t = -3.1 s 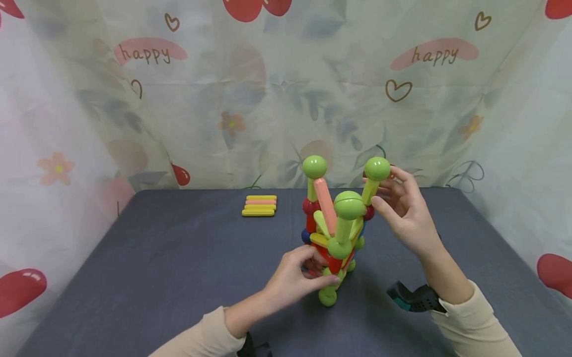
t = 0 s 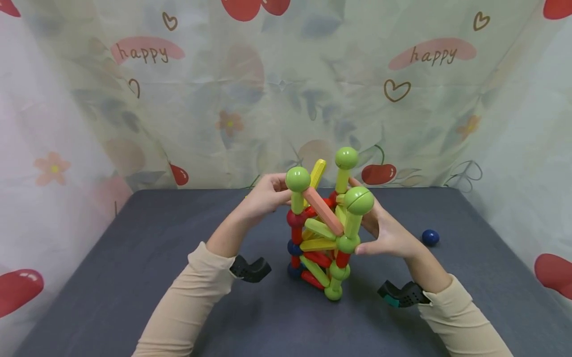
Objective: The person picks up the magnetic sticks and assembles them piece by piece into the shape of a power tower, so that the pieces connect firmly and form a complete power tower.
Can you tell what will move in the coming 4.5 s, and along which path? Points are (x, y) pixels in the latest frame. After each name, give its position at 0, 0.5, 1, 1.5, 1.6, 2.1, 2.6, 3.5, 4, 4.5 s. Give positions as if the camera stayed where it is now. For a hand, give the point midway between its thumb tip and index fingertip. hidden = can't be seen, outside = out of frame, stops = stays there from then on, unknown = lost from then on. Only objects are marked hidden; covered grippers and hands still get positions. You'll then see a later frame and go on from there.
magnetic stick tower: (324, 229) (323, 229) (323, 230) (321, 230) (317, 230) (283, 231) (274, 225) (292, 226) (305, 224) (305, 225)
short red magnetic stick: hidden hidden hidden hidden hidden (320, 211) (317, 211) (345, 152) (311, 148) (308, 159)
left hand: (304, 189) (311, 188) (310, 188) (296, 213) (292, 215) (263, 211) (254, 204) (271, 202) (284, 196) (284, 196)
right hand: (348, 209) (352, 196) (350, 195) (346, 196) (341, 197) (325, 200) (318, 209) (343, 159) (316, 152) (310, 161)

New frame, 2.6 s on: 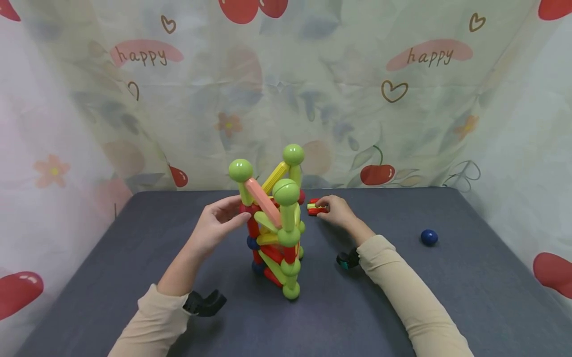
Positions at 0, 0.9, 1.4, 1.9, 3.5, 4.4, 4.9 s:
magnetic stick tower: (273, 226) (291, 226) (304, 225) stops
short red magnetic stick: (316, 211) (343, 153) (308, 149) (305, 160) stops
short light green magnetic stick: (315, 206) (315, 206) hidden hidden hidden (333, 167) (327, 173)
left hand: (253, 205) (270, 203) (282, 197) stops
right hand: (317, 210) (341, 159) (314, 153) (308, 162) (328, 207) (332, 167) (327, 174)

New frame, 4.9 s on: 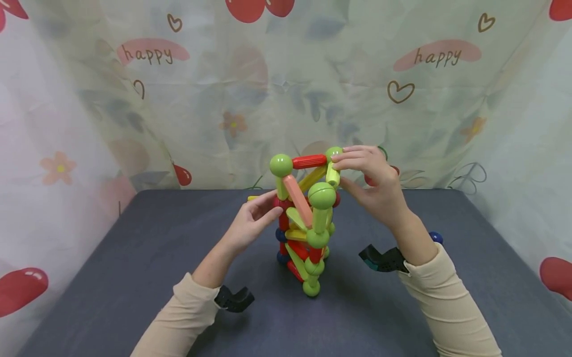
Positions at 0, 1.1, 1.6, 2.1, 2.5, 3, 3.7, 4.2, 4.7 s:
long yellow magnetic stick: hidden hidden hidden hidden (250, 207) (250, 207) (250, 207) (250, 207) (263, 208)
short light green magnetic stick: (333, 174) (320, 162) stops
short red magnetic stick: hidden hidden hidden (367, 140) (311, 171) (311, 186) (315, 180) (320, 183) (320, 183)
left hand: (285, 198) (285, 198) (285, 198) (286, 199) (288, 206) (288, 207) (288, 219) (269, 204) (259, 208)
right hand: (333, 174) (328, 201) (337, 190) (365, 151) (320, 181) (314, 190) (319, 186) (326, 184) (332, 180)

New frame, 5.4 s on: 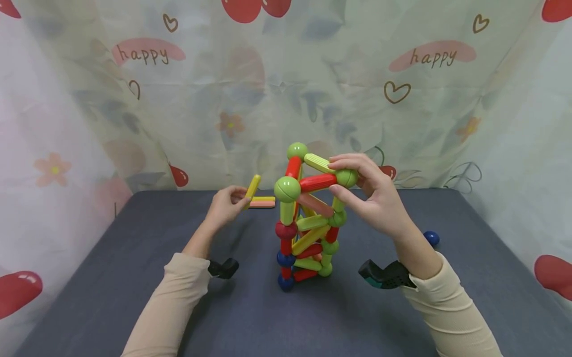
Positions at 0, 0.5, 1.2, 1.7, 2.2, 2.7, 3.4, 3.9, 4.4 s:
long yellow magnetic stick: (252, 189) (267, 142) (305, 144) stops
long pink magnetic stick: (262, 204) (262, 204) (262, 204) (262, 204) (262, 205) (260, 208) (271, 125) (303, 129) (310, 124)
left hand: (252, 195) (269, 157) (295, 156) (272, 166) (258, 202) (255, 209) (275, 139) (298, 140) (303, 138)

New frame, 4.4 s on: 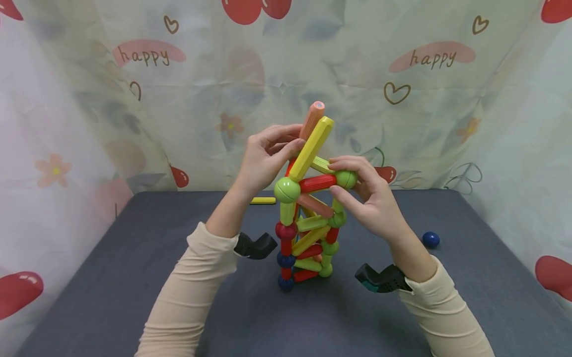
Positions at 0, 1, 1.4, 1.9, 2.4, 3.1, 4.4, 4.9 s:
magnetic stick tower: (309, 223) (310, 224) (310, 224) (309, 223) (312, 224) (298, 224) (294, 227) (291, 226)
long yellow magnetic stick: (311, 149) (311, 149) (311, 149) (311, 149) (311, 149) (311, 149) (311, 149) (283, 145)
long yellow magnetic stick: (263, 200) (263, 200) (260, 205) (248, 160) (299, 186) (285, 160) (311, 153) (306, 152)
left hand: (303, 138) (258, 201) (255, 204) (254, 169) (304, 194) (290, 175) (293, 172) (269, 163)
right hand: (331, 181) (332, 182) (332, 182) (338, 175) (343, 177) (328, 193) (312, 203) (337, 190)

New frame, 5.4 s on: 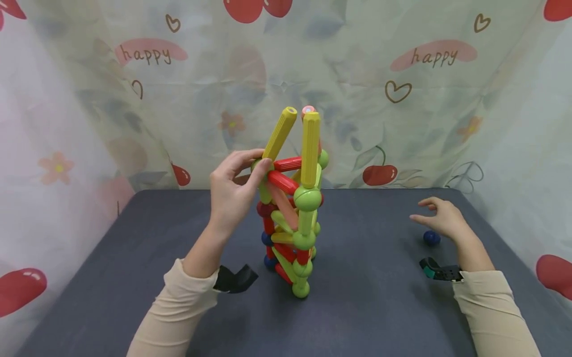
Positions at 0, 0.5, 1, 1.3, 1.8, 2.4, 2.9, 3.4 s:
dark blue magnetic ball: (432, 238) (428, 234) (381, 173) (358, 112) (310, 94) (294, 94) (297, 95) (300, 94)
right hand: (409, 208) (416, 232) (375, 169) (358, 110) (314, 91) (300, 99) stops

